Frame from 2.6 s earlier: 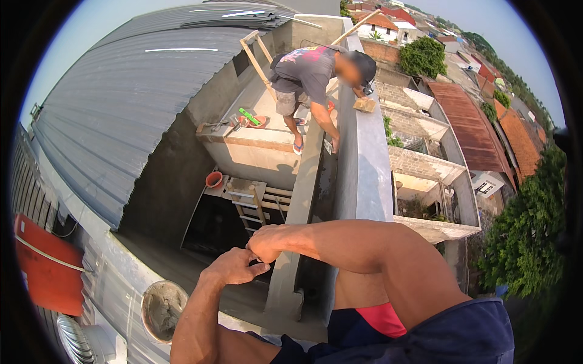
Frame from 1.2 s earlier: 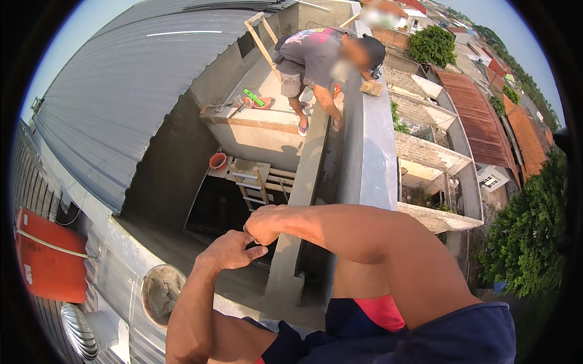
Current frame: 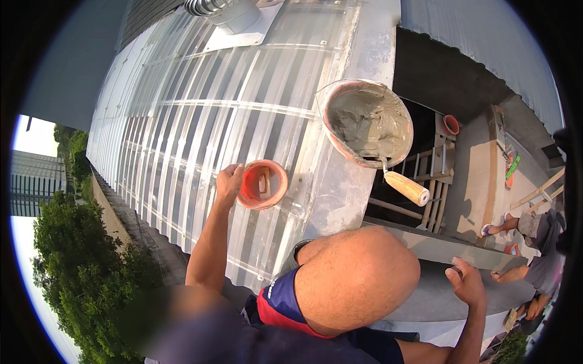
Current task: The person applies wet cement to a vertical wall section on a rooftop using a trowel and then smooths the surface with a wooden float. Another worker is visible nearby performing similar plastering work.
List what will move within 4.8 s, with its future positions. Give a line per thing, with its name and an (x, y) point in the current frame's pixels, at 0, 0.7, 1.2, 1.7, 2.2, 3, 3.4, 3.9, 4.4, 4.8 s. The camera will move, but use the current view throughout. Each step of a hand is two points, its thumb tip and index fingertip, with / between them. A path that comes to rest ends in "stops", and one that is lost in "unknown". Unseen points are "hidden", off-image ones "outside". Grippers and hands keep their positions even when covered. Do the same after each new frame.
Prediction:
small wooden float: (263, 181) (263, 181) (266, 183) (268, 186) (271, 181) (266, 205) (333, 232) (368, 249) (431, 255) (460, 283)
left hand: (241, 165)/(240, 167) (274, 195)/(268, 189) (271, 191)/(266, 193) (276, 192)/(270, 192) (273, 186)/(273, 186) (255, 207)/(261, 204) (315, 222)/(323, 220) (355, 237)/(361, 237) (427, 255)/(430, 241) (460, 284)/(457, 279)
right hand: (450, 272)/(453, 261) (437, 315)/(439, 310) (419, 331)/(418, 331) (417, 307)/(420, 305) (425, 281)/(427, 279) (374, 265)/(372, 268) (342, 241)/(333, 232) (365, 261)/(364, 241) (423, 319)/(428, 313) (447, 300)/(447, 281)

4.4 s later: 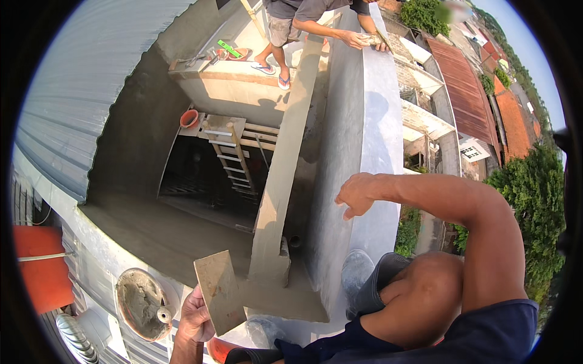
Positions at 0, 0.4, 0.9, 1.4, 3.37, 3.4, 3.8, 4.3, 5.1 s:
small wooden float: (220, 292) (250, 242) (259, 251) (290, 169) (393, 133) (396, 136) (412, 146) stops
left hand: (213, 308)/(215, 278) (246, 259)/(256, 237) (258, 273)/(281, 261) (223, 297)/(222, 284) (218, 303)/(217, 289) (218, 303)/(217, 289) (221, 301)/(220, 287) stops
right hand: (346, 218)/(342, 203) (296, 229)/(278, 221) (281, 243)/(252, 241) (296, 161)/(286, 167) (393, 125)/(390, 120) (397, 127)/(394, 122) (412, 137)/(409, 134) (410, 138)/(406, 134) (411, 142)/(407, 138)

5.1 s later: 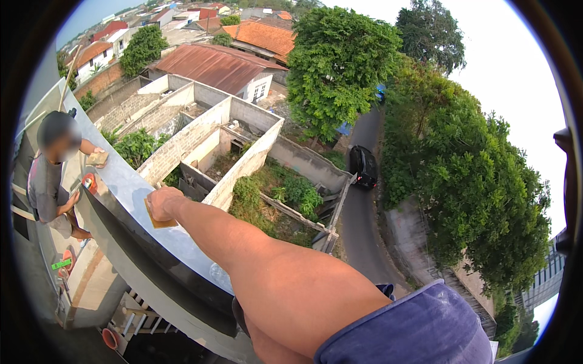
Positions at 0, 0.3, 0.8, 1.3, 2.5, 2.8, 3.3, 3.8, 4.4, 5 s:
small wooden float: (160, 213) (161, 210) (156, 219) (155, 225) (160, 223) (159, 224) (166, 216) (143, 215) (134, 269) (154, 273)
right hand: (155, 210)/(154, 207) (156, 206)/(156, 204) (150, 216)/(151, 212) (151, 224)/(151, 221) (156, 219)/(157, 216) (155, 223)/(154, 218) (161, 215)/(162, 211) (137, 214)/(138, 212) (128, 265)/(130, 254) (153, 272)/(154, 269)

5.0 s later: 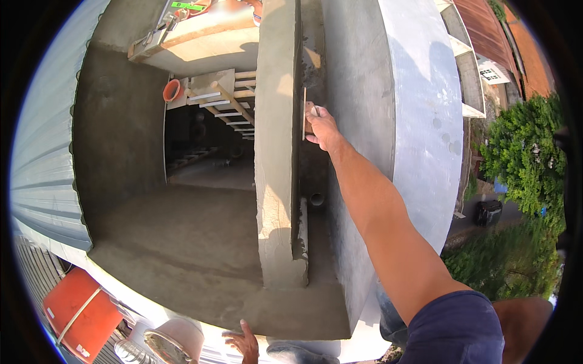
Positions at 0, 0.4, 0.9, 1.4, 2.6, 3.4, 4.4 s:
small wooden float: (306, 114) (298, 115) (304, 180) (296, 196) (308, 204) (287, 238) (275, 222)
left hand: (242, 321)/(221, 334) (243, 322)/(223, 337) (241, 322)/(222, 338) (234, 324)/(218, 338) (234, 322)/(220, 334) (237, 322)/(210, 325) (242, 323)/(211, 325)
right hand: (306, 113)/(310, 109) (298, 109)/(304, 101) (305, 179)/(310, 176) (298, 195)/(306, 189) (309, 206)/(318, 199) (287, 250)/(296, 240) (285, 230)/(284, 220)

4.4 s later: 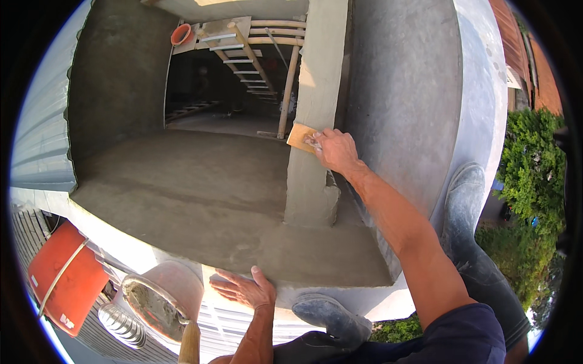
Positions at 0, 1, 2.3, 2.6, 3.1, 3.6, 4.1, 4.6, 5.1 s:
small wooden float: (307, 140) (319, 53) (350, 207) (346, 210) (345, 208) (335, 209) (281, 204) (341, 208) (322, 206)
right hand: (319, 150)/(317, 138) (332, 64)/(333, 50) (352, 210)/(352, 201) (347, 211)/(350, 203) (344, 209)/(346, 202) (333, 212)/(339, 203) (284, 210)/(294, 199) (342, 210)/(346, 205) (320, 209)/(329, 205)

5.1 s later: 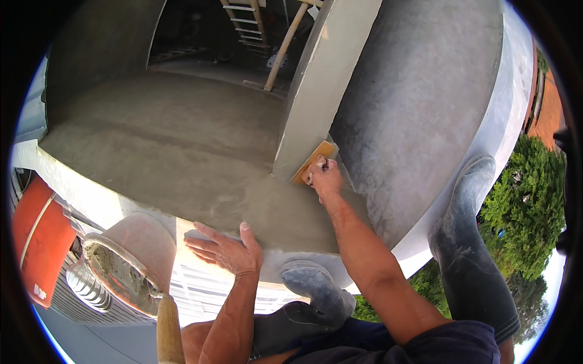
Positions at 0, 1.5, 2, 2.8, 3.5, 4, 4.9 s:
small wooden float: (314, 163) (290, 162) (310, 164) (315, 164) (294, 153) (347, 178) (300, 183)
left hand: (242, 225)/(193, 226) (256, 217)/(201, 219) (256, 218)/(200, 220) (255, 218)/(200, 219) (253, 219)/(199, 220) (252, 219)/(197, 221) (257, 220)/(201, 221)
right hand: (312, 166)/(320, 163) (296, 166)/(293, 164) (317, 170)/(313, 168) (321, 170)/(319, 169) (301, 157)/(296, 157) (356, 179)/(349, 173) (303, 183)/(294, 170)

